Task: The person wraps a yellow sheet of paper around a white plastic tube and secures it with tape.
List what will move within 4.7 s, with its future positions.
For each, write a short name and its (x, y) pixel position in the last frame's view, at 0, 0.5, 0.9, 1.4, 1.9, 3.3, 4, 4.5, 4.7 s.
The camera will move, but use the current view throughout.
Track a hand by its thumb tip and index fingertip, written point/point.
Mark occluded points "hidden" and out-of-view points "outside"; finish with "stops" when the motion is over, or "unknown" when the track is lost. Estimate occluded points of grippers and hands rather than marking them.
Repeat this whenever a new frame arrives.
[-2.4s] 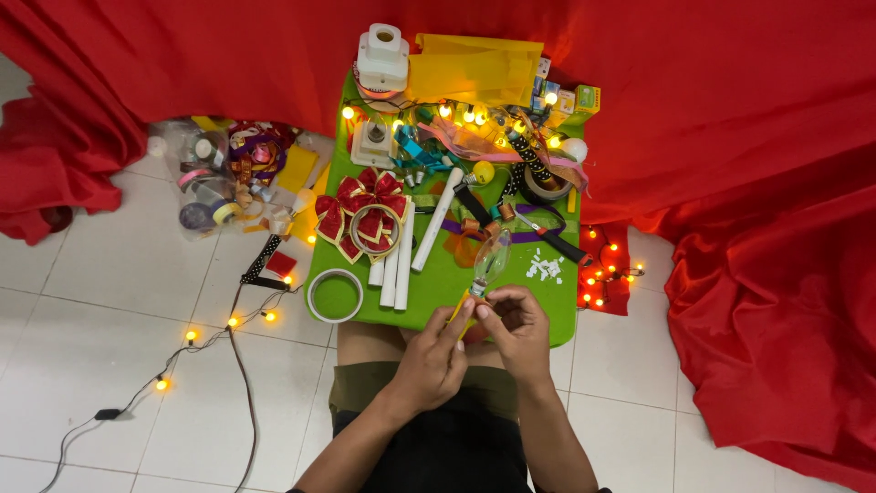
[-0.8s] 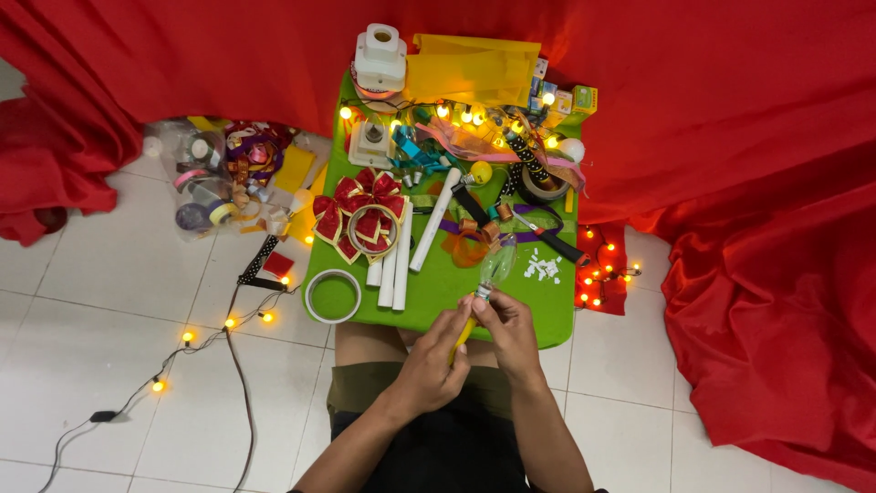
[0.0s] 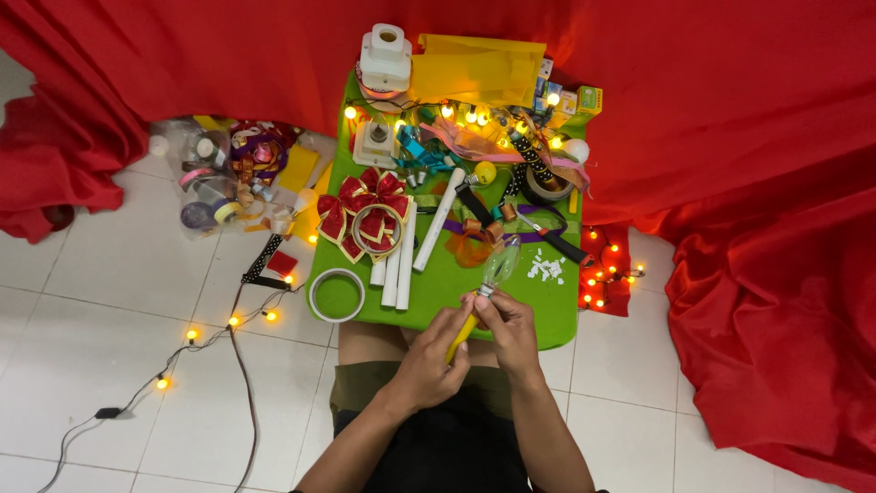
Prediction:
left hand: (462, 350)/(474, 296) (467, 347)/(466, 292) (464, 346)/(466, 310) (462, 344)/(459, 307) (459, 346)/(462, 313) (450, 344)/(456, 317) (446, 334)/(463, 315) (444, 334)/(465, 324) (443, 334)/(467, 329)
right hand: (479, 301)/(465, 299) (482, 297)/(472, 293) (490, 297)/(483, 288) (490, 308)/(493, 311) (493, 306)/(494, 310) (481, 311)/(485, 310) (474, 318)/(476, 315) (476, 315)/(481, 314) (478, 316)/(483, 314)

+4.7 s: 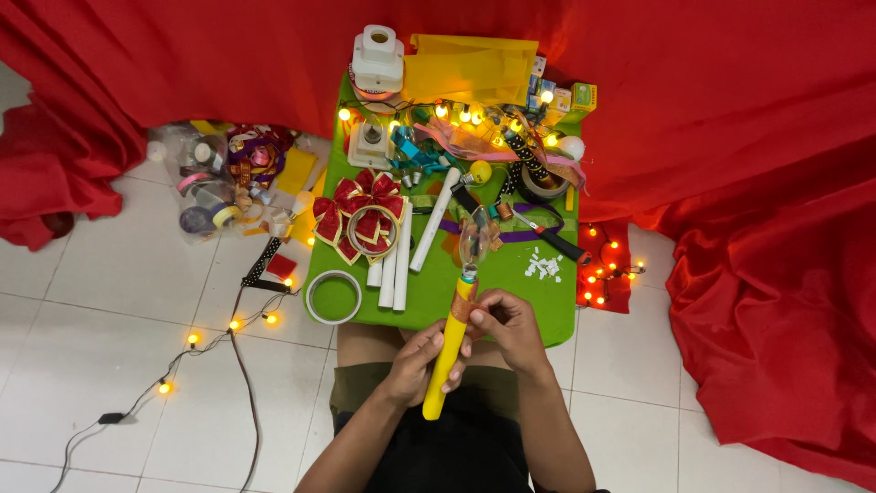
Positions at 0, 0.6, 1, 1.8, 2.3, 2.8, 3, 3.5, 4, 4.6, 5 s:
yellow tube with clear bulb: (456, 323) (476, 314) (496, 301) (474, 304) (468, 303) stops
orange glitter ribbon: (463, 308) (485, 300) (512, 285) (485, 285) (478, 282) (474, 288) stops
left hand: (439, 335)/(464, 330) (430, 349)/(454, 340) (325, 418)/(327, 416) (480, 344)/(457, 281) (471, 332)/(463, 287) (468, 336)/(459, 292) (466, 335)/(458, 293) (466, 339)/(457, 292) (462, 338)/(457, 291) (462, 338)/(455, 290) (460, 332)/(460, 297)
right hand: (474, 317)/(480, 314) (486, 320)/(500, 318) (512, 301)/(525, 303) (487, 302)/(498, 299) (482, 303)/(489, 303) stops

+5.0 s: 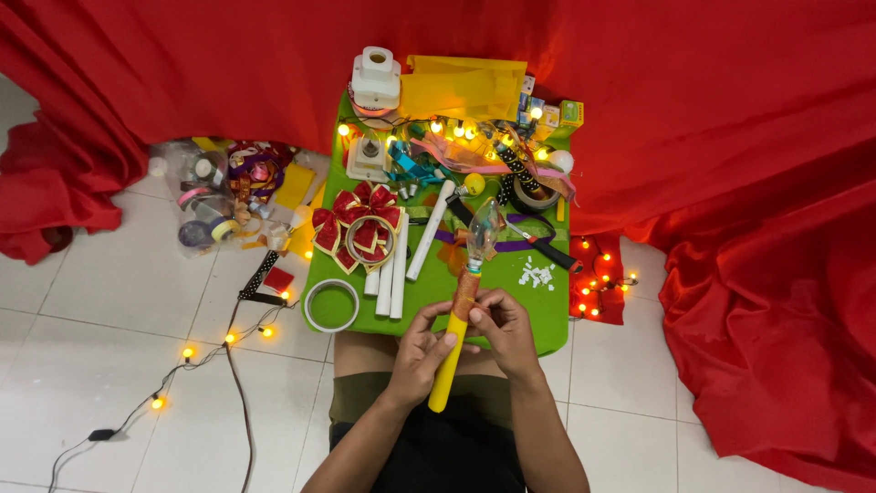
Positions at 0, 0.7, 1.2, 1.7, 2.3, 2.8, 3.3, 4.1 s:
yellow tube with clear bulb: (460, 314) (453, 317) (448, 326) (443, 336) (443, 340) (446, 343) (455, 337) (432, 303)
orange glitter ribbon: (465, 299) (455, 317) (450, 326) (455, 335) (450, 336) (449, 336) (449, 330) (430, 305)
left hand: (456, 339)/(455, 305) (459, 334)/(443, 302) (447, 320)/(446, 314) (426, 318)/(433, 304) (424, 316)/(435, 305) (419, 317)/(431, 307) (425, 323)/(432, 305) (404, 300)/(404, 280)
right hand: (473, 316)/(482, 314) (458, 330)/(467, 330) (454, 339)/(462, 338) (462, 338)/(463, 330) (472, 338)/(467, 330) (466, 325)/(464, 325) (463, 325)/(459, 320) (441, 337)/(438, 337)

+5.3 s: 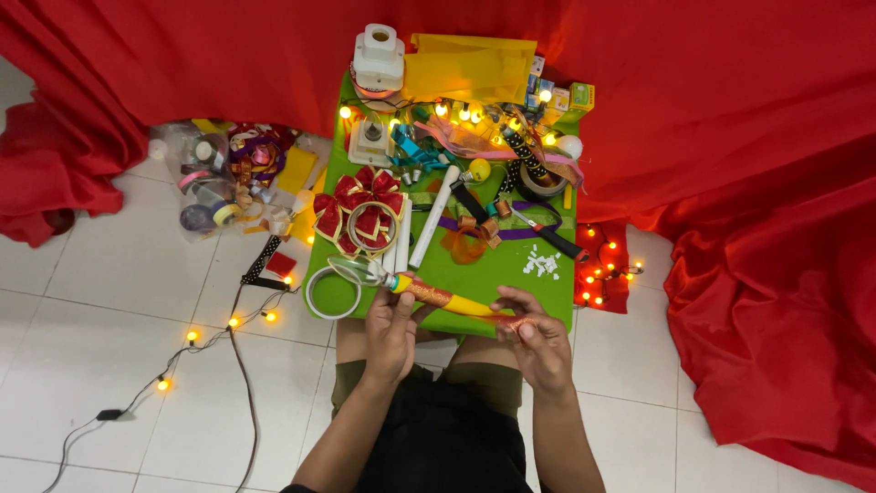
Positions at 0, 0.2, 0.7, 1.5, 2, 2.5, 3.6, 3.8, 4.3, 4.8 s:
orange glitter ribbon: (458, 308) (458, 310) (471, 321) (463, 315) (464, 310) (452, 311) stops
left hand: (408, 292)/(411, 273) (412, 295)/(416, 275) (413, 301)/(421, 282) (410, 303)/(414, 266) (455, 337)/(452, 292) (450, 325)/(446, 295) (449, 321)/(438, 293) (449, 324)/(443, 295) stops
right hand: (524, 326)/(508, 338) (530, 324)/(511, 323) (562, 336)/(513, 296) (490, 348)/(497, 287) (491, 344)/(500, 285) (481, 348)/(490, 286) (479, 345)/(485, 288) (479, 344)/(480, 289) (477, 342)/(486, 282) (479, 344)/(491, 282)

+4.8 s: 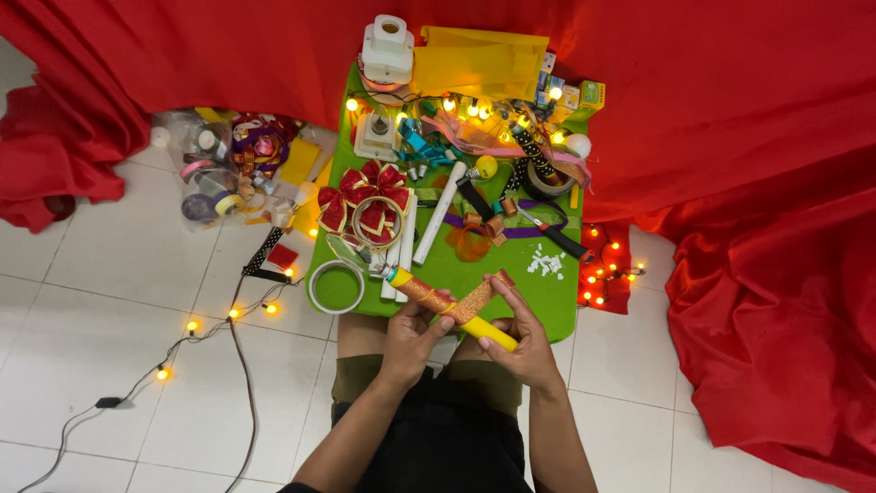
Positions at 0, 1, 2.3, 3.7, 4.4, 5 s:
yellow tube with clear bulb: (433, 301) (436, 300) (478, 295) (455, 306) stops
orange glitter ribbon: (454, 310) (456, 308) (498, 309) (479, 319) (480, 325) (463, 315)
left hand: (457, 321)/(450, 292) (457, 320)/(448, 292) (338, 370)/(337, 361) (452, 305)/(449, 281) (455, 311)/(452, 291) (443, 316)/(441, 294)
right hand: (482, 344)/(496, 282) (483, 344)/(500, 282) (523, 349)/(546, 291) (538, 339)/(524, 294) (519, 306)/(517, 301) (487, 318)/(486, 309)

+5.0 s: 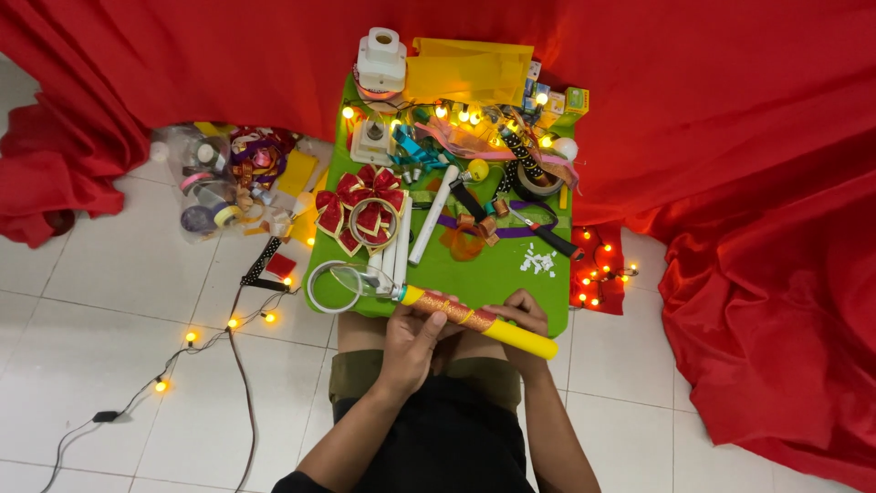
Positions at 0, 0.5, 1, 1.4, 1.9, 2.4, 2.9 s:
yellow tube with clear bulb: (450, 310) (434, 298) (435, 299) (435, 297) (431, 293) (427, 290) (433, 298)
orange glitter ribbon: (461, 314) (444, 301) (446, 302) (449, 301) (450, 297) (444, 297) (449, 308)
left hand: (442, 314)/(440, 293) (423, 300)/(420, 282) (427, 301)/(425, 282) (432, 303)/(429, 283) (424, 299)/(422, 280) (416, 297)/(416, 275) (425, 298)/(423, 278)
right hand: (485, 317)/(483, 308) (476, 336)/(470, 336) (491, 326)/(482, 352) (494, 322)/(483, 336) (476, 344)/(479, 305) (506, 340)/(515, 315) (493, 342)/(506, 296)

